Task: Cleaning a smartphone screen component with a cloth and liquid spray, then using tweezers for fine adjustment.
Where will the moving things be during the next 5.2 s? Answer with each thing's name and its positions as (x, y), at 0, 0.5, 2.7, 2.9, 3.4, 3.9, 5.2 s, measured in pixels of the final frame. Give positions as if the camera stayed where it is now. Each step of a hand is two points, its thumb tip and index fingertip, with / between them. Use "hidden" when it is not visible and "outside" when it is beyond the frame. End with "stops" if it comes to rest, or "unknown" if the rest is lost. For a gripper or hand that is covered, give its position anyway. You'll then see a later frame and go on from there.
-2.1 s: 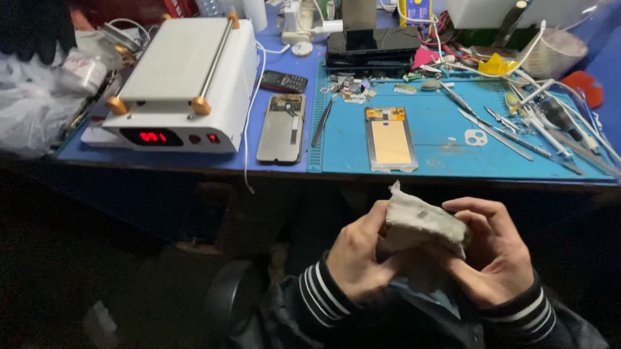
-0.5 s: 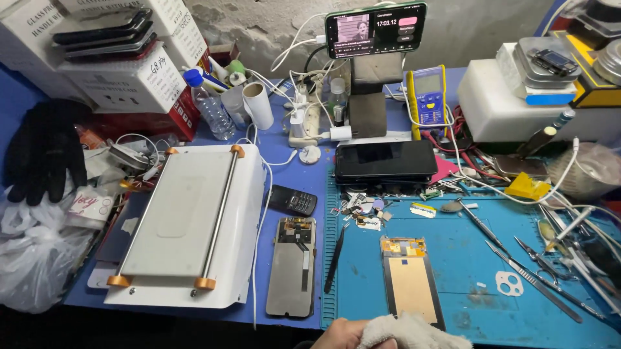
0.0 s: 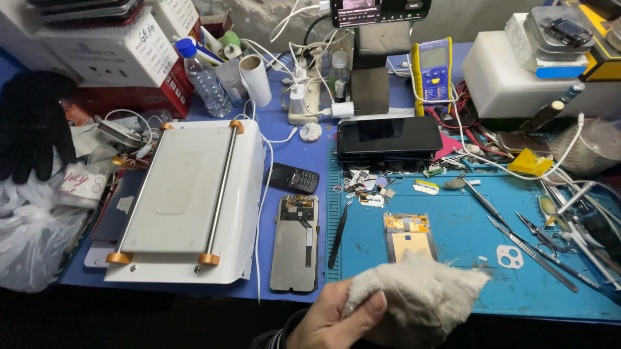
off-white cleaning cloth: (419, 296) (402, 212) (465, 285) (461, 299) outside (521, 343) (448, 314)
copper-backed phone screen with orange flex board: (409, 242) (409, 242) (409, 242) (409, 242) (409, 242) (409, 242) (386, 252)
clear plastic spray bottle: (594, 147) (565, 292) (550, 169) stops
left hand: (383, 302)/(408, 286) (381, 223)/(404, 200) (424, 292)/(450, 257) (431, 290)/(451, 252) (402, 334)/(407, 300) (361, 317)/(353, 305) (393, 262)/(383, 238)

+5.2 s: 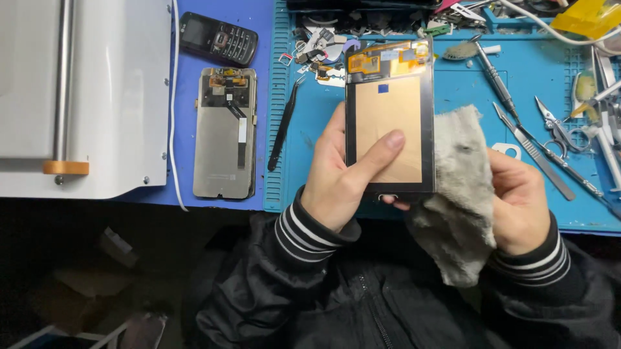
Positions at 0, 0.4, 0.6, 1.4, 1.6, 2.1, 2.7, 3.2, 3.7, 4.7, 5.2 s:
off-white cleaning cloth: (456, 194) (451, 206) (449, 203) (433, 178) (440, 177) (439, 177) (452, 149) (443, 159) (447, 166) (488, 137) (501, 132)
copper-backed phone screen with orange flex board: (389, 120) (351, 121) (355, 118) (401, 107) (409, 108) (398, 121) (401, 125) (385, 132) (400, 130) (440, 165) (443, 166)
left hand: (396, 140)/(388, 100) (384, 148)/(365, 104) (388, 150)/(369, 105) (404, 139)/(391, 102) (411, 149)/(404, 97) (405, 124)/(400, 90) (408, 128)/(393, 96) (392, 141)/(376, 108) (402, 149)/(389, 116) (432, 187)/(421, 152) (435, 189)/(425, 149)
right hand: (457, 194)/(450, 157) (453, 193)/(445, 165) (442, 191)/(441, 162) (433, 182)/(433, 163) (438, 184)/(438, 163) (433, 184)/(436, 166) (442, 156)/(443, 135) (427, 164)/(434, 141) (434, 172)/(442, 154) (471, 138)/(484, 125) (484, 144)/(492, 127)

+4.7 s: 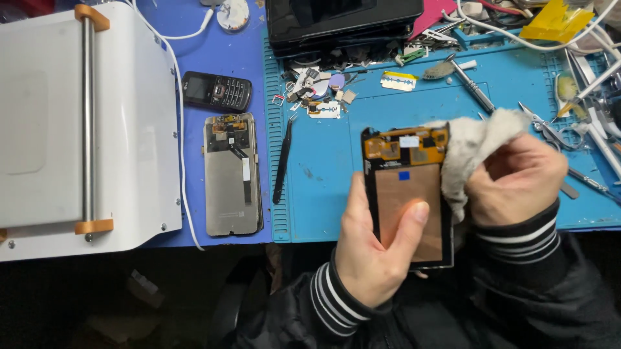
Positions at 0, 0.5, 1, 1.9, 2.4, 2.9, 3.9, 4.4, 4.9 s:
off-white cleaning cloth: (471, 150) (483, 145) (462, 162) (431, 202) (433, 218) (449, 214) (446, 208) stops
copper-backed phone screen with orange flex board: (409, 197) (413, 198) (397, 186) (354, 157) (325, 148) (353, 158) (351, 151) stops
left hand: (419, 210)/(404, 177) (421, 211)/(407, 174) (404, 194)/(390, 161) (373, 169)/(353, 143) (341, 156)/(317, 123) (366, 167)/(346, 135) (370, 164)/(348, 141) (376, 168)/(350, 147) (373, 166)/(351, 145)
right hand: (456, 154)/(465, 140) (468, 158)/(473, 141) (443, 179)/(450, 153) (427, 208)/(430, 185) (441, 218)/(445, 186) (463, 184)/(439, 163) (441, 199)/(448, 177) (436, 204)/(436, 182) (430, 210)/(433, 179)

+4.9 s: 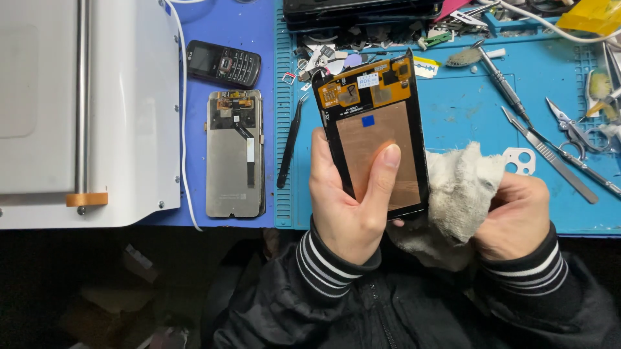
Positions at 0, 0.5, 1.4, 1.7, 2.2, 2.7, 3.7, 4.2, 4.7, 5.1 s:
off-white cleaning cloth: (458, 202) (457, 196) (508, 152) (498, 153) (486, 150) (509, 141) (455, 186) (450, 188) (468, 165) (464, 170)
copper-backed phone screen with orange flex board: (374, 139) (371, 140) (422, 187) (419, 180) (419, 180) (436, 194) (386, 147) (376, 141) (397, 161) (387, 157)
left hand: (393, 155)/(371, 132) (389, 154)/(368, 127) (433, 196)/(415, 161) (433, 195)/(416, 156) (428, 188)/(421, 148) (444, 201)/(433, 160) (403, 155)/(387, 120) (398, 148)/(381, 111) (415, 170)/(394, 131) (410, 168)/(392, 130)
right hand: (443, 205)/(448, 174) (437, 202)/(449, 169) (473, 158)/(491, 138) (471, 152)/(487, 133) (464, 167)/(479, 132) (481, 159)/(500, 126) (438, 196)/(451, 164) (431, 199)/(447, 163) (445, 179)/(461, 149) (441, 183)/(457, 152)

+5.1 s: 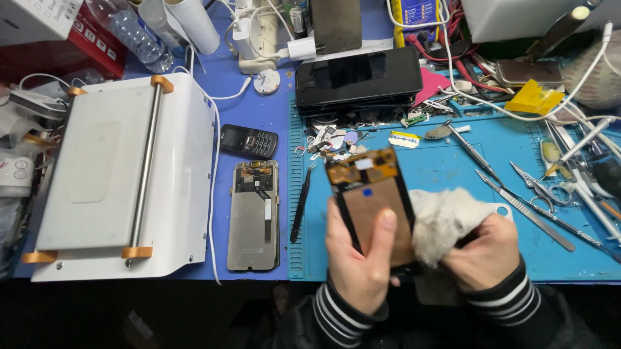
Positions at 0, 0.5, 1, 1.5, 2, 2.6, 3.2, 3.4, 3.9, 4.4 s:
off-white cleaning cloth: (444, 225) (451, 213) (435, 234) (431, 260) (450, 257) (455, 260) (455, 265) (457, 265) (450, 258) (455, 239)
copper-backed phone screen with orange flex board: (374, 211) (391, 227) (360, 208) (354, 202) (364, 202) (366, 206) (364, 205) (365, 205) (366, 204) (382, 217)
left hand: (392, 220)/(376, 191) (400, 228)/(382, 201) (376, 217)/(358, 191) (368, 207)/(352, 185) (373, 208)/(359, 188) (379, 215)/(363, 197) (376, 216)/(361, 194) (377, 216)/(361, 195) (379, 217)/(361, 199) (392, 226)/(374, 203)
right hand: (427, 237)/(436, 210) (429, 231)/(439, 203) (416, 243)/(425, 216) (416, 284)/(420, 247) (438, 258)/(438, 230) (451, 264)/(446, 244) (453, 263)/(448, 245) (454, 260)/(448, 240) (437, 262)/(437, 237) (431, 244)/(442, 221)

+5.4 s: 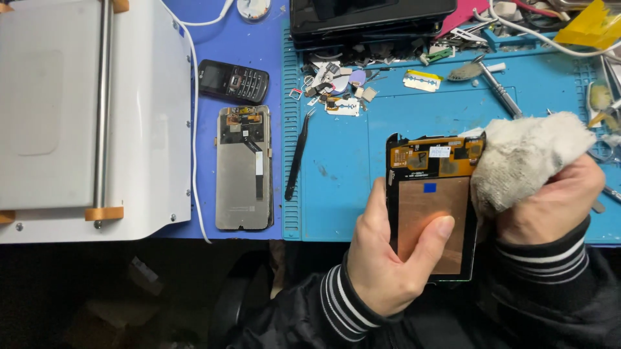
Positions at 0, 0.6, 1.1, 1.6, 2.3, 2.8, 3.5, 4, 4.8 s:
off-white cleaning cloth: (522, 163) (516, 155) (515, 164) (527, 154) (521, 151) (508, 163) (496, 184) (509, 187) (494, 176)
copper-backed phone screen with orange flex board: (433, 209) (436, 212) (432, 216) (435, 224) (439, 224) (410, 212) (435, 214) (406, 211) (427, 223)
left hand: (443, 225)/(429, 181) (444, 228)/(434, 188) (440, 230)/(431, 187) (438, 235)/(422, 191) (442, 238)/(430, 205) (420, 223)/(411, 186) (439, 230)/(425, 195) (413, 219)/(408, 180) (433, 232)/(430, 184)
right hand: (494, 151)/(511, 137) (497, 143)/(499, 137) (509, 152)/(511, 135) (538, 127)/(538, 117) (530, 127)/(530, 109) (524, 155)/(522, 131) (512, 158)/(499, 132) (553, 161)/(544, 131) (495, 172)/(492, 131)

